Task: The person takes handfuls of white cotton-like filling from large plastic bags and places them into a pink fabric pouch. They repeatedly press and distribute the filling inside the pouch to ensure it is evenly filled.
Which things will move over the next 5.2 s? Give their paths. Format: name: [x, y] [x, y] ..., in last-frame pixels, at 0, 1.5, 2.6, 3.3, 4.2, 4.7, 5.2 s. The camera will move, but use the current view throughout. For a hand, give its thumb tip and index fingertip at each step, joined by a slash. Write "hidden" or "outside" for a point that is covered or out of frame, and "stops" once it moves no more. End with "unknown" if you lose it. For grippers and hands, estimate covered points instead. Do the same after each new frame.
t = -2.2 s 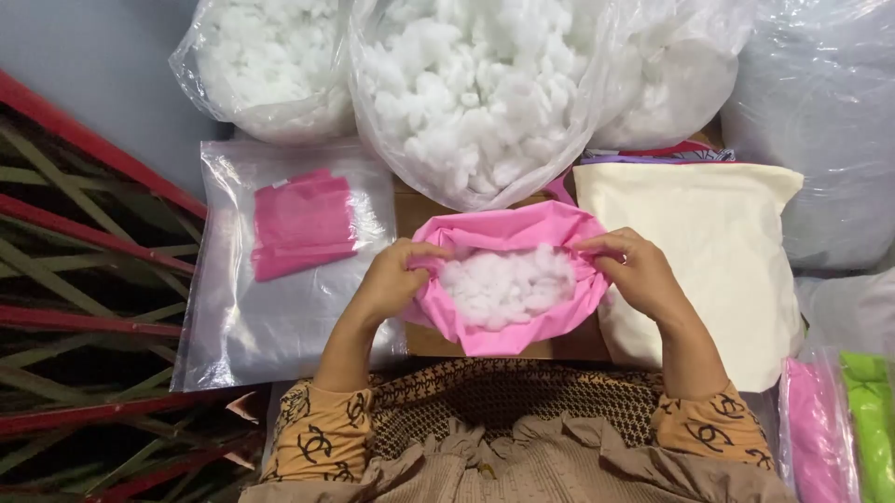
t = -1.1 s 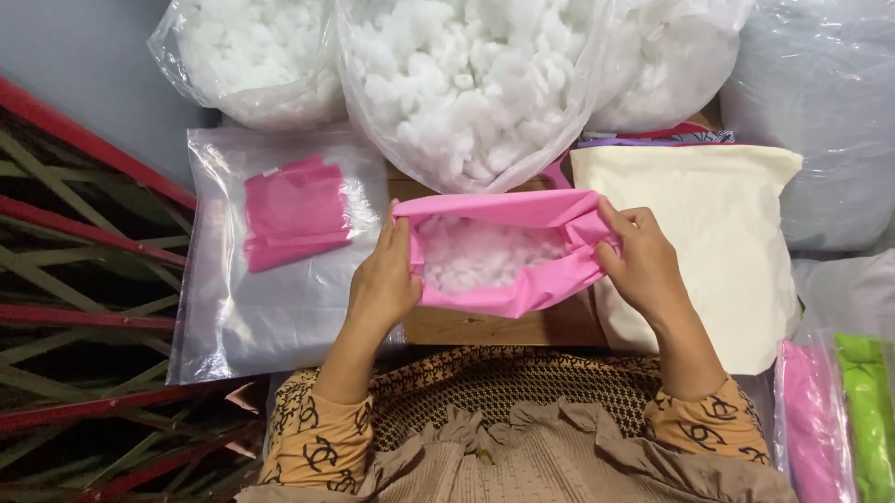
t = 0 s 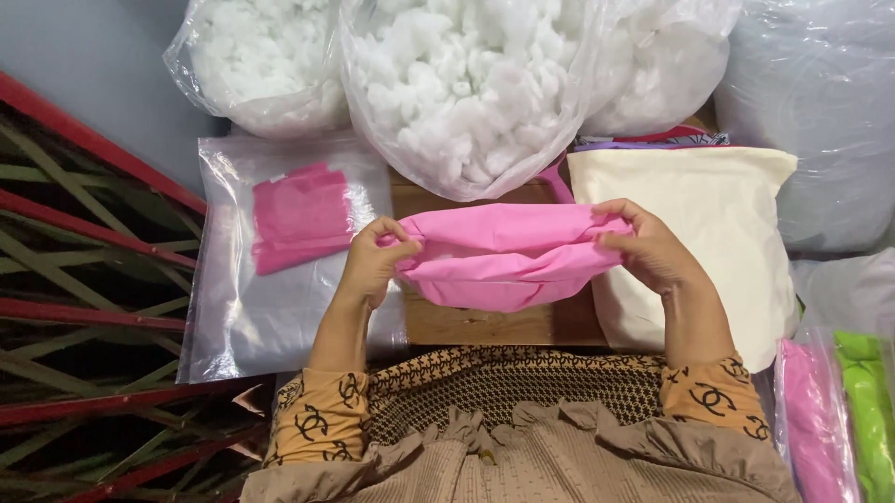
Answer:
pink fabric pouch: [506, 256] [492, 259] [491, 270] stops
tuft of white filling: hidden hidden hidden hidden hidden [557, 111] [514, 219]
left hand: [421, 246]/[408, 237] [406, 278]/[407, 243] [489, 280]/[483, 243] [474, 276]/[470, 245] [476, 158]/[473, 120] [482, 153]/[472, 119] [497, 228]/[489, 197]
right hand: [594, 242]/[595, 213] [581, 284]/[572, 222] [507, 281]/[489, 248] [495, 282]/[496, 252] [505, 135]/[506, 86] [546, 109]/[539, 91] [524, 217]/[530, 199]

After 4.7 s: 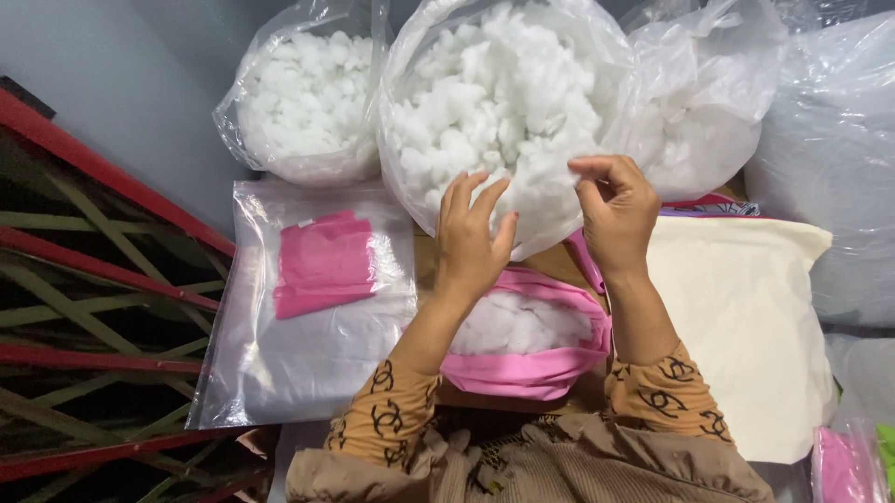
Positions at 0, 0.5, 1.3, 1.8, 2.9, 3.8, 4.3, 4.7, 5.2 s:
tuft of white filling: [589, 182] [540, 282] hidden hidden hidden hidden hidden hidden hidden
handful of white filling: hidden hidden hidden [534, 156] [504, 279] [513, 311] [510, 311] [507, 315] [503, 307]
left hand: [511, 215]/[503, 183] [523, 292]/[515, 257] [502, 312]/[500, 286] [508, 186]/[510, 158] [512, 283]/[506, 267] [484, 318]/[490, 292] [498, 330]/[493, 293] [503, 326]/[502, 300] [495, 311]/[497, 294]
right hand: [578, 179]/[572, 162] [550, 282]/[557, 264] [536, 289]/[530, 266] [539, 158]/[543, 150] [532, 312]/[523, 295] [551, 299]/[550, 284] [540, 328]/[531, 303] [529, 316]/[524, 312] [513, 321]/[509, 298]

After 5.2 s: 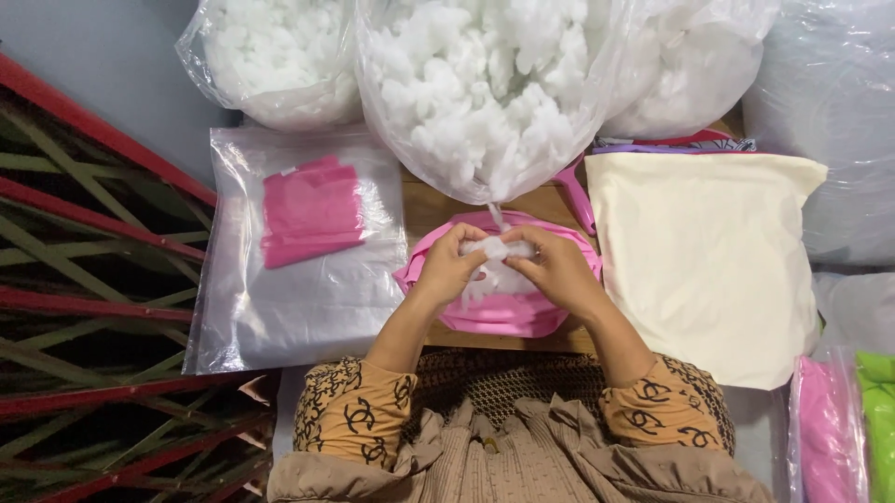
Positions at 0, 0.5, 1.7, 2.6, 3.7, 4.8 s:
left hand: [487, 256]/[488, 239] [476, 247]/[477, 233] [483, 271]/[481, 251] [500, 283]/[508, 258] [477, 292]/[481, 259] [472, 326]/[482, 271]
right hand: [504, 264]/[500, 241] [556, 257]/[557, 211] [536, 275]/[519, 255] [514, 287]/[503, 253] [519, 279]/[507, 270] [526, 333]/[502, 274]

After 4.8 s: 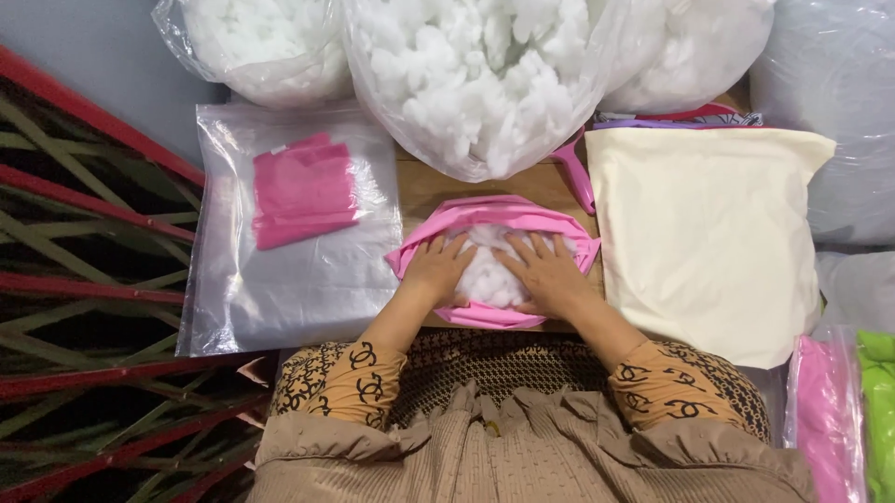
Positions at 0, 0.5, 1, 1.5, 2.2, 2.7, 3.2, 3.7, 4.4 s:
tuft of white filling: hidden hidden hidden hidden hidden [508, 165] [495, 188] hidden hidden
left hand: [464, 306]/[475, 251] [467, 221]/[475, 210] [462, 238]/[464, 223] [467, 276]/[465, 243] [494, 256]/[489, 228] [506, 188]/[504, 162] [491, 198]/[478, 185] [489, 249]/[489, 227] [476, 276]/[471, 240]
right hand: [519, 312]/[495, 254] [454, 300]/[441, 284] [538, 264]/[519, 251] [490, 279]/[478, 241] [500, 266]/[492, 225] [519, 172]/[511, 145] [503, 203]/[498, 179] [508, 236]/[507, 211] [489, 277]/[486, 239]

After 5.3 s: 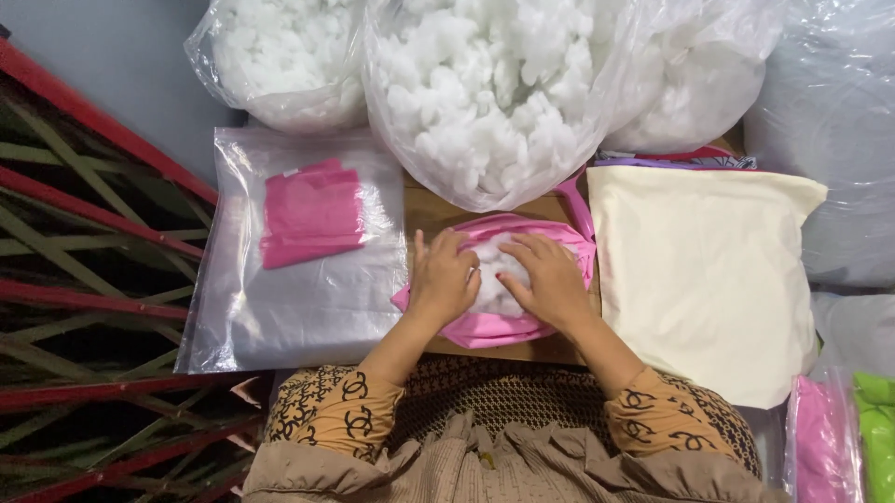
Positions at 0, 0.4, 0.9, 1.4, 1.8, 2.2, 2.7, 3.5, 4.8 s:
tuft of white filling: hidden hidden hidden hidden [554, 145] [615, 185] [544, 242] hidden hidden
left hand: [477, 275]/[473, 270] [416, 287]/[426, 262] [462, 297]/[474, 261] [509, 272]/[506, 239] [521, 160]/[532, 126] [540, 204]/[530, 161] [516, 243]/[523, 233] [504, 291]/[512, 260] [452, 248]/[455, 241]
right hand: [499, 277]/[498, 248] [478, 308]/[468, 273] [500, 298]/[503, 256] [522, 265]/[518, 240] [552, 155]/[553, 141] [596, 192]/[598, 161] [573, 252]/[564, 233] [531, 313]/[521, 261] [486, 293]/[479, 272]

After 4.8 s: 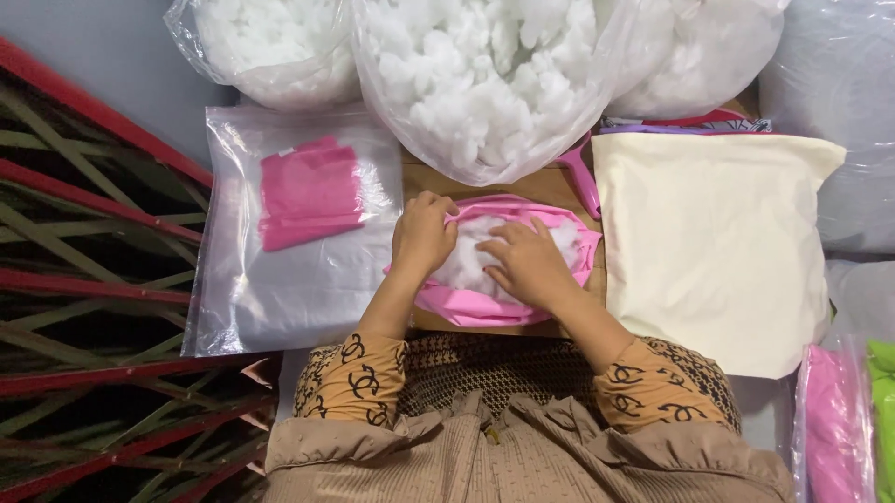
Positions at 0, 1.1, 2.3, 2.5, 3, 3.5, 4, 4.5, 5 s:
handful of white filling: hidden hidden hidden hidden hidden [517, 96] [518, 239] [502, 234] [523, 234]
left hand: [452, 226]/[456, 218] [493, 245]/[498, 224] [506, 283]/[506, 239] [503, 292]/[507, 251] [453, 144]/[452, 87] [476, 103]/[473, 86] [508, 234]/[506, 217] [487, 196]/[509, 207] [498, 197]/[510, 215]
right hand: [488, 270]/[480, 249] [504, 251]/[516, 218] [502, 290]/[503, 235] [516, 297]/[507, 251] [491, 149]/[487, 80] [565, 85]/[571, 64] [537, 217]/[525, 193] [516, 240]/[511, 214] [549, 209]/[547, 188]

